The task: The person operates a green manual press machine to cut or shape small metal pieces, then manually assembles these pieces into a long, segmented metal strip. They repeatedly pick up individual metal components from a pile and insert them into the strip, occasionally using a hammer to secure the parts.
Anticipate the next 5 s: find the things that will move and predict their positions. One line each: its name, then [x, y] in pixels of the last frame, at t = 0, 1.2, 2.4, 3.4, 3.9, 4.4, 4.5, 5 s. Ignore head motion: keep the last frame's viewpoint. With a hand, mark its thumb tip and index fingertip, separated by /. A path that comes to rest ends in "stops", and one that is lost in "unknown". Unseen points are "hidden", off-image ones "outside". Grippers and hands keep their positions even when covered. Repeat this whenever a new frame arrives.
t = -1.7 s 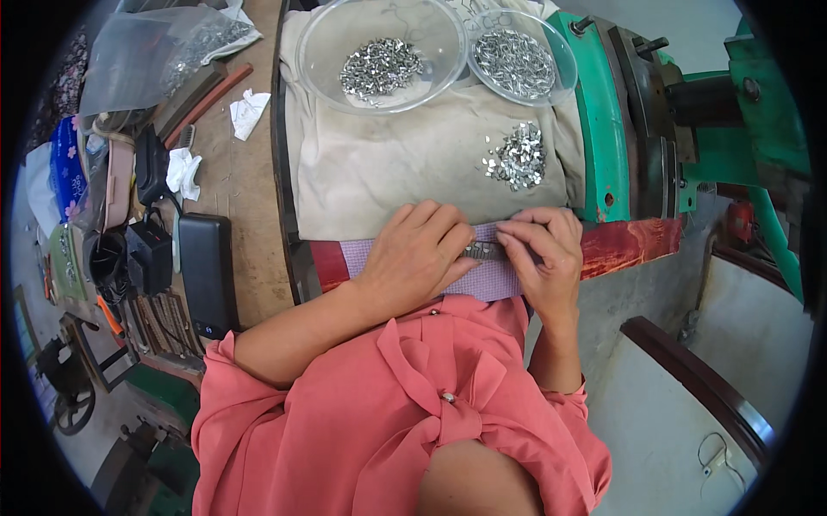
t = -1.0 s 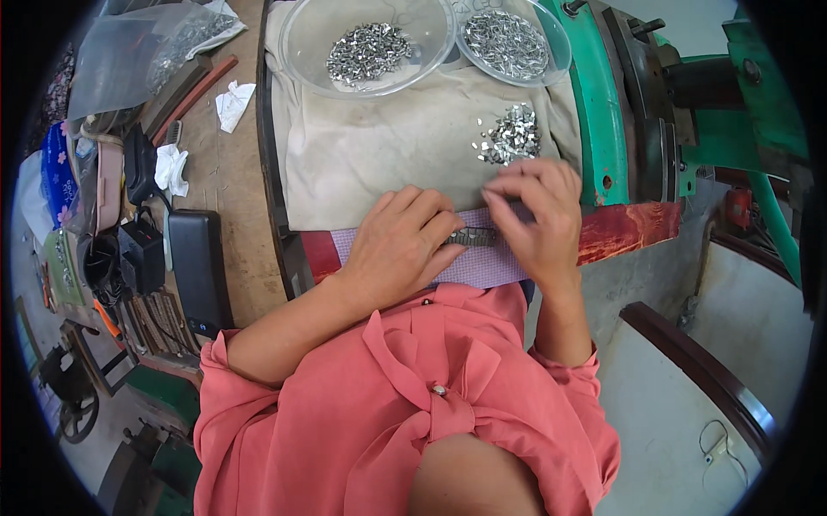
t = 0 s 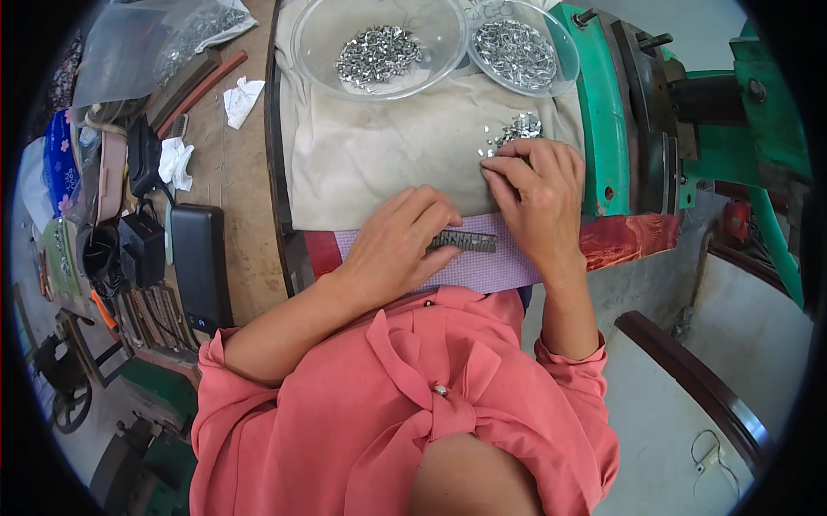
slotted dark metal strip: [459, 240] [478, 240] [478, 242] [478, 243] [484, 243] [468, 240] [468, 242] [480, 243]
left hand: [449, 252]/[451, 226] [460, 251]/[461, 238] [466, 253]/[466, 235] [461, 256]/[466, 235] [468, 253]/[471, 245] [461, 250]/[469, 231] [462, 251]/[470, 233] [462, 248]/[468, 244]
right hand: [494, 175]/[495, 166] [479, 193]/[488, 188] [487, 249]/[493, 237] [497, 185]/[504, 176] [513, 237]/[520, 227] [488, 255]/[493, 243] [488, 255]/[492, 242] [540, 296]/[549, 291]

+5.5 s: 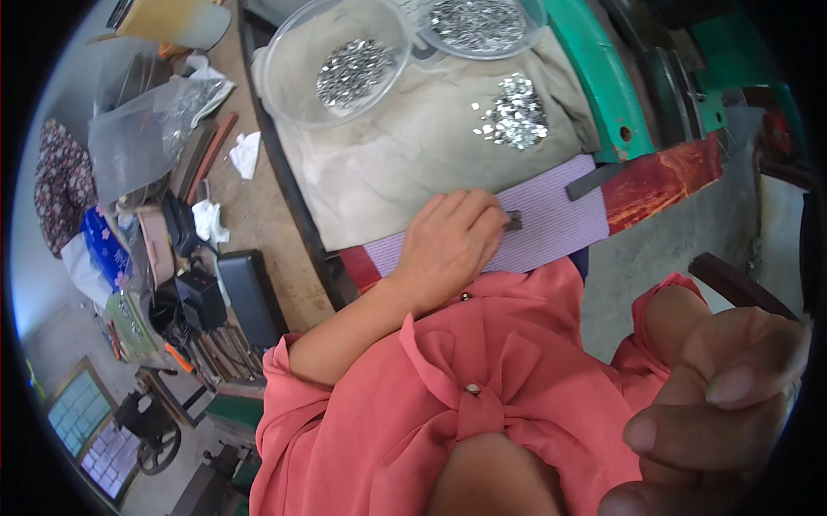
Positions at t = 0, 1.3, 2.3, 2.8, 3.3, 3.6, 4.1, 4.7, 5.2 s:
slotted dark metal strip: [510, 222] [526, 216] [474, 231] [478, 197] [477, 196] [477, 195] [474, 197] stops
left hand: [495, 228]/[499, 223] [514, 216]/[507, 210] [436, 258]/[431, 223] [437, 225]/[434, 195] [445, 222]/[439, 196] [445, 221]/[447, 200] [446, 223]/[450, 201] [446, 230]/[452, 199] [439, 228]/[431, 192]
right hand: outside [470, 487]/[427, 489] [526, 244]/[524, 209] [526, 204]/[523, 175] [538, 200]/[529, 185] [531, 201]/[518, 183] [500, 167]/[495, 154] stops

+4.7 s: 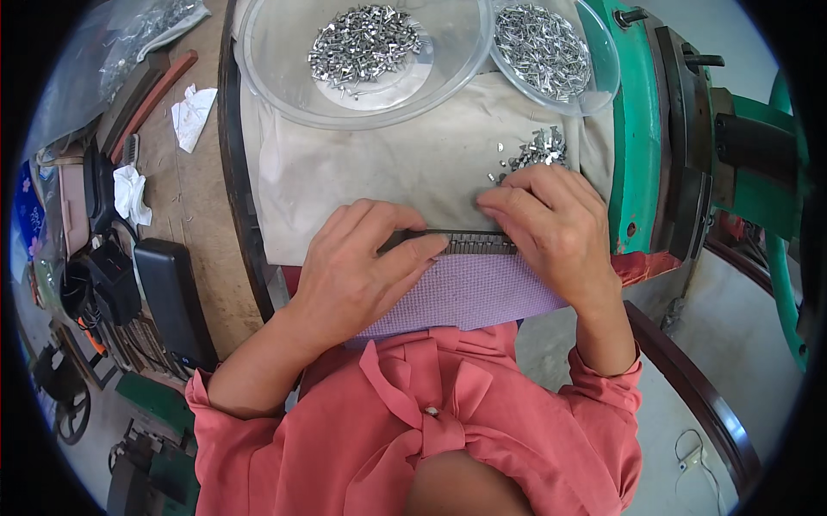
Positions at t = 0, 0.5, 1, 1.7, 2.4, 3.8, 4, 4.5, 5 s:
slotted dark metal strip: [459, 243] [454, 242] [456, 243] [457, 243] [460, 242] [459, 246] [459, 246] [448, 246] [427, 242]
left hand: [414, 267]/[435, 240] [407, 264]/[414, 227] [401, 263]/[410, 228] [397, 261]/[404, 233] [400, 258]/[400, 245] [392, 264]/[403, 233] [395, 264]/[406, 234] stops
right hand: [497, 211]/[497, 203] [495, 214]/[498, 206] [508, 248]/[516, 236] [497, 263]/[494, 250] [496, 260]/[516, 230] [500, 264]/[521, 242] [500, 265]/[522, 243] [464, 269]/[466, 256] [447, 256]/[450, 244]

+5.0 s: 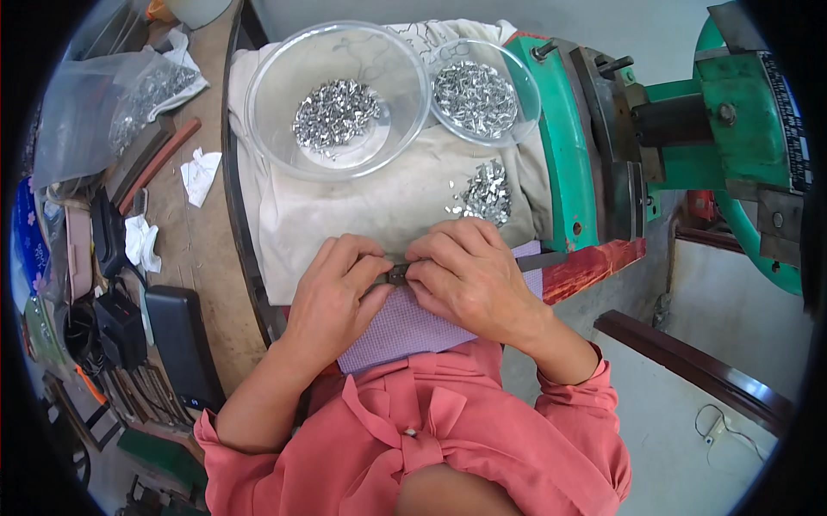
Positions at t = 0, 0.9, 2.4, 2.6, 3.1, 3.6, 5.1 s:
slotted dark metal strip: [403, 273] [432, 272] [436, 275] [433, 275] [423, 269] [434, 271] [434, 271]
left hand: [381, 292]/[385, 266] [388, 290]/[391, 264] [387, 298]/[390, 271] [384, 298]/[387, 271] [370, 282]/[371, 262] [366, 304]/[374, 287] [396, 145]/[385, 135]
right hand: [422, 281]/[422, 270] [447, 248]/[450, 236] [465, 93]/[470, 80] [445, 93]/[451, 79] [422, 78]/[425, 78] [419, 73]/[419, 71] [438, 82]/[437, 75]

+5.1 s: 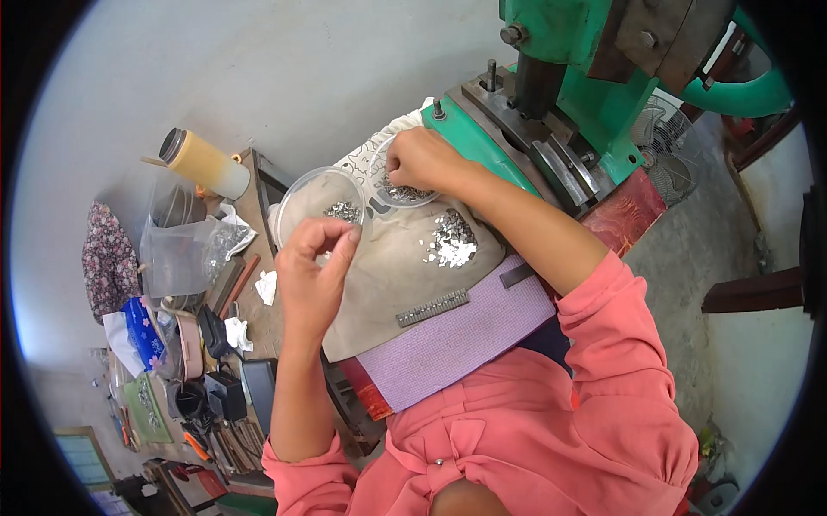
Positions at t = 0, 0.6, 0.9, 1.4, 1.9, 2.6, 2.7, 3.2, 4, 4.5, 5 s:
pinch of small metal pins: hidden [397, 160] [398, 158] [398, 157] [398, 150] [391, 141] [390, 142] [385, 140] [409, 208] [428, 267] hidden
left hand: [351, 234]/[346, 230] [391, 162]/[391, 148] [392, 162]/[391, 145] [390, 158]/[389, 145] [389, 148]/[387, 143] [384, 136]/[383, 138] [383, 136]/[383, 136] [376, 133]/[378, 135] [401, 219]/[399, 216] [415, 283]/[402, 282] [407, 297]/[396, 297]
right hand: [397, 175]/[395, 170] [397, 154]/[397, 155] [399, 147]/[397, 151] [397, 145]/[394, 150] [398, 137]/[390, 143] [392, 134]/[387, 143] [391, 133]/[388, 141] [385, 132]/[384, 140] [408, 201]/[409, 212] [427, 260]/[436, 260] [426, 274]/[430, 269]

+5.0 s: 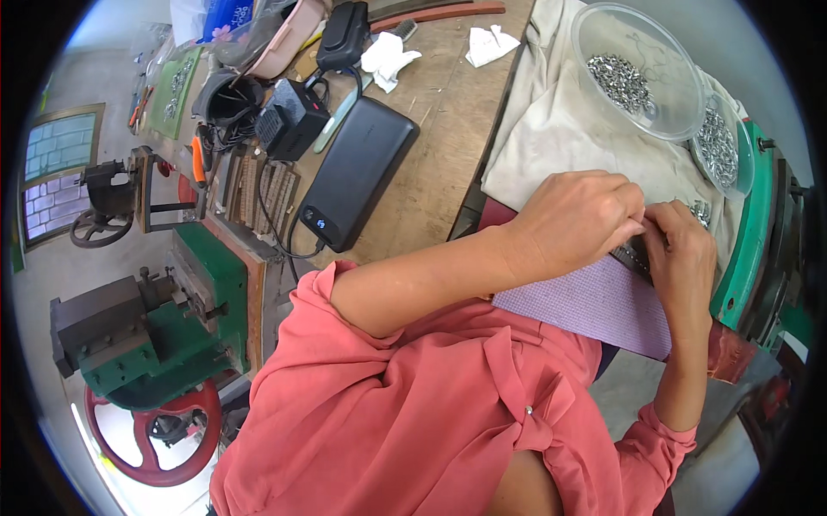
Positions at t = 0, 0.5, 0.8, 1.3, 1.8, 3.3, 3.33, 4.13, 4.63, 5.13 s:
left hand: [632, 228]/[626, 217] [578, 221]/[571, 207] [572, 242]/[573, 217] [574, 249]/[582, 224] [577, 249]/[585, 229] [575, 228]/[588, 221] [575, 228]/[588, 221] [572, 227]/[587, 220] [572, 224]/[587, 216] [572, 220]/[592, 212]
right hand: [646, 222]/[654, 223] [647, 229]/[654, 225] [626, 232]/[630, 228] [607, 238]/[613, 231] [608, 245]/[617, 236] [626, 259]/[637, 248] [627, 260]/[638, 249] [626, 258]/[639, 249] [637, 266]/[647, 259] [641, 266]/[649, 262]

